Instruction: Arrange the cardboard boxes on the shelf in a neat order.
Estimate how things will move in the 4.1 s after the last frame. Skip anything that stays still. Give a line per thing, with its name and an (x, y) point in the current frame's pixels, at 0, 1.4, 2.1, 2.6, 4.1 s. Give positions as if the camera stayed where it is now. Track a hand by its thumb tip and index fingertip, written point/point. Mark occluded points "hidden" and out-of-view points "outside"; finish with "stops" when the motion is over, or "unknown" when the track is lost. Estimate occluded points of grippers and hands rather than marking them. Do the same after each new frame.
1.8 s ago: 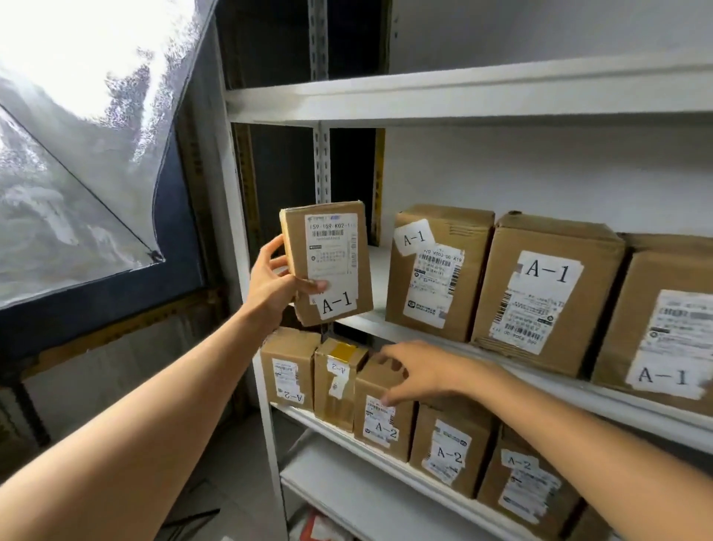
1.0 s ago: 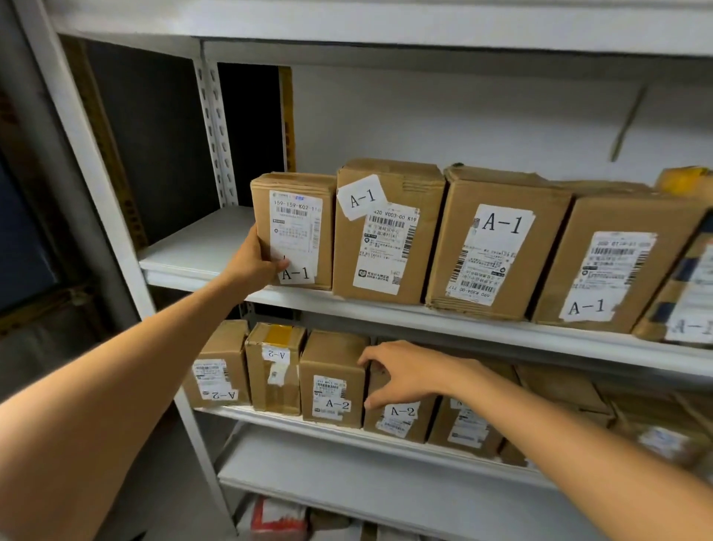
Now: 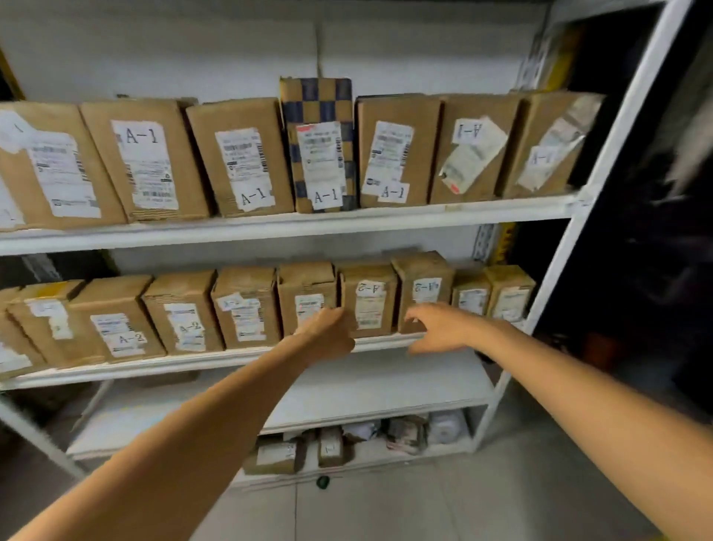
small cardboard box labeled A-1: (471, 293) (474, 296) (399, 308) (93, 308) outside
left hand: (345, 338)/(357, 327) (457, 314)/(449, 306) (390, 316)/(365, 294) (80, 316)/(48, 282) outside
right hand: (404, 351)/(403, 323) (477, 311)/(466, 274) (396, 308)/(381, 287) (174, 323)/(167, 254) outside

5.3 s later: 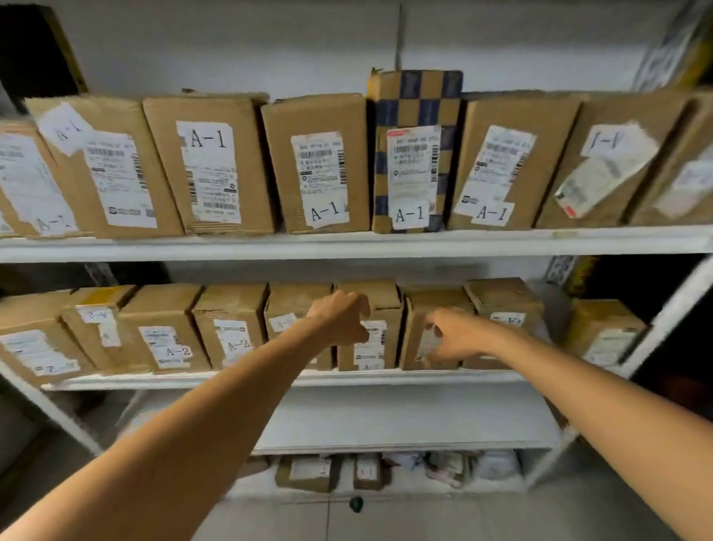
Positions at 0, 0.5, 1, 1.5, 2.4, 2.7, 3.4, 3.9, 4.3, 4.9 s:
A-2 box with torn top edge: (370, 329) (370, 329) (370, 329) (370, 329) (370, 329) (370, 329) (378, 322) (417, 321) (426, 323) (432, 319)
box with upside-down A-2 sticker: (432, 326) (432, 326) (432, 326) (432, 326) (432, 326) (432, 326) (443, 326) (482, 327) (492, 325) (493, 326)
tall box with upside-down A-2 sticker: (504, 316) (504, 316) (513, 320) (551, 315) stops
left hand: (366, 331)/(370, 311) (498, 314)/(510, 290) (539, 315)/(541, 279) (582, 311)/(582, 277) (569, 320)/(567, 281) (463, 320)/(454, 285) (379, 319)/(378, 290) (421, 311)/(419, 287) (425, 321)/(430, 289) (295, 346)/(297, 310)
right hand: (423, 363)/(423, 332) (593, 369)/(594, 349) (642, 338)/(610, 306) (654, 333)/(613, 309) (615, 324)/(604, 314) (516, 324)/(505, 309) (445, 319)/(425, 290) (482, 321)/(465, 289) (486, 326)/(475, 289) (363, 331)/(354, 304)

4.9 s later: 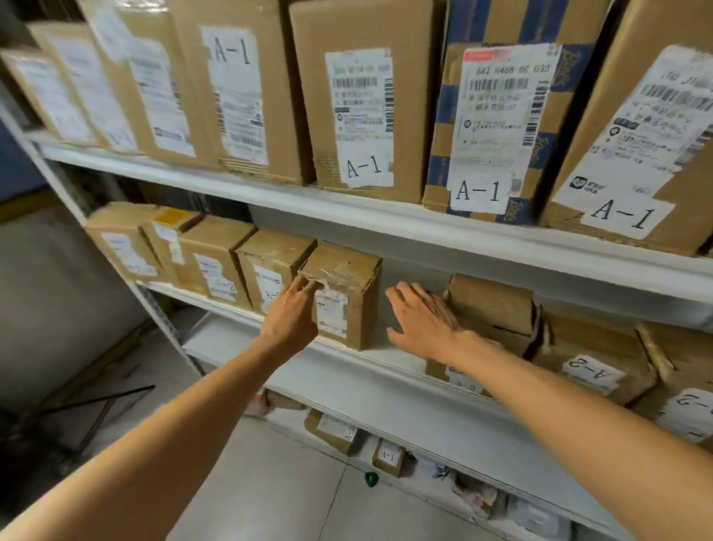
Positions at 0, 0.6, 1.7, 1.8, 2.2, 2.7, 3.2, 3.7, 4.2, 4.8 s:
A-2 box with loose top flap: (125, 240) (125, 240) (125, 240) (125, 240) (125, 240) (125, 240) (125, 240) (125, 240) (125, 240) (140, 239)
narrow A-2 box with yellow tape: (173, 245) (173, 245) (173, 245) (173, 245) (173, 245) (173, 245) (175, 248) (206, 260) stops
plain cardboard box labeled A-2: (217, 263) (217, 263) (217, 263) (217, 263) (217, 263) (211, 259) (222, 261) (249, 270) stops
cardboard box with A-2 across its label: (271, 270) (268, 269) (326, 289) stops
clear-taped cardboard box labeled A-2: (343, 294) (339, 294) (398, 313) stops
left hand: (307, 318)/(322, 279) (252, 268)/(279, 231) (322, 287)/(338, 250) (315, 292)/(335, 251) (210, 287)/(221, 247) (136, 242)/(153, 210) (162, 229)/(174, 220) (197, 234)/(207, 230) (186, 232)/(192, 206) (141, 239)/(137, 207)
right hand: (386, 325)/(387, 290) (319, 290)/(317, 241) (385, 308)/(375, 261) (377, 310)/(374, 261) (248, 286)/(255, 255) (192, 259)/(191, 221) (217, 262)/(200, 222) (249, 271)/(231, 228) (215, 262)/(234, 223) (163, 256)/(175, 230)

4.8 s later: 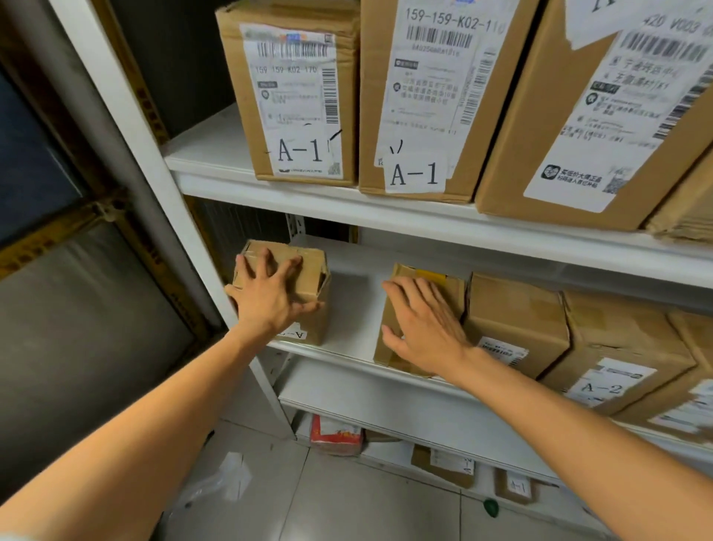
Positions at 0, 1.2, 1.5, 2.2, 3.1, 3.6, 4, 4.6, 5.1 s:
A-2 box with loose top flap: (284, 292) (342, 309) stops
left hand: (321, 301)/(297, 253) (432, 343)/(404, 297) (577, 398)/(535, 345) outside unknown
right hand: (386, 332)/(389, 291) (463, 362)/(453, 317) (603, 423)/(585, 360) outside unknown

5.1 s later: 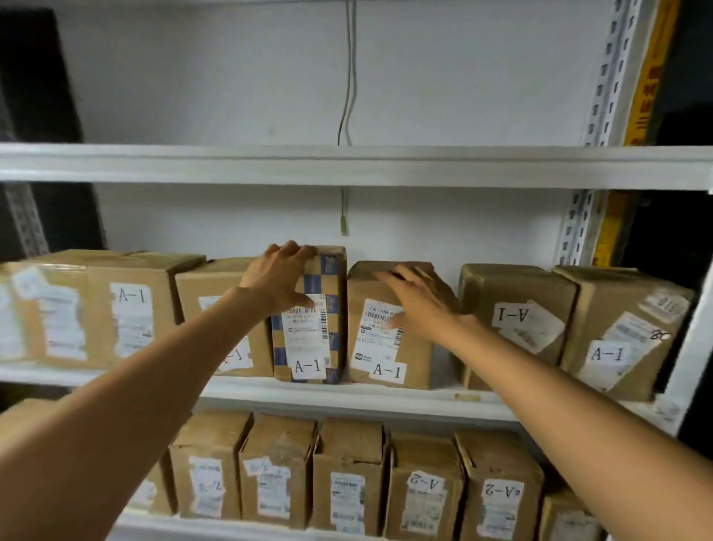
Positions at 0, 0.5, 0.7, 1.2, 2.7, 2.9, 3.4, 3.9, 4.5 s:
slim cardboard box labeled A-1: (9, 315) (9, 315) (9, 315) (9, 315) (9, 315) (9, 315) (9, 315) (7, 316) (31, 320)
large box with tilted A-1 sticker: (56, 309) (56, 309) (56, 309) (56, 309) (56, 309) (56, 309) (56, 309) (59, 314) (84, 312)
large box with A-1 sticker above its label: (136, 309) (136, 309) (136, 309) (136, 309) (181, 316) (172, 315) stops
large box with A-1 sticker below its label: (223, 312) (223, 312) (223, 312) (223, 312) (253, 321) (250, 324) (244, 313) stops
blue checkered cardboard box: (309, 316) (340, 318) (343, 318) (351, 312) stops
large A-1 box with long shipping label: (390, 326) (418, 327) (420, 328) (425, 317) (425, 317) (425, 317) hidden hidden hidden
left hand: (319, 301)/(314, 244) (348, 288)/(340, 247) (352, 290)/(346, 244) (201, 291)/(198, 251) (175, 303)/(181, 255) (138, 315)/(155, 261) outside/(13, 259) (12, 299)/(26, 259) (36, 289)/(45, 259)
right hand: (387, 322)/(376, 267) (425, 316)/(403, 271) (426, 319)/(403, 272) (239, 303)/(242, 264) (237, 317)/(228, 261) (224, 320)/(230, 262) (66, 289)/(74, 255) (33, 296)/(41, 254) (63, 300)/(58, 253)

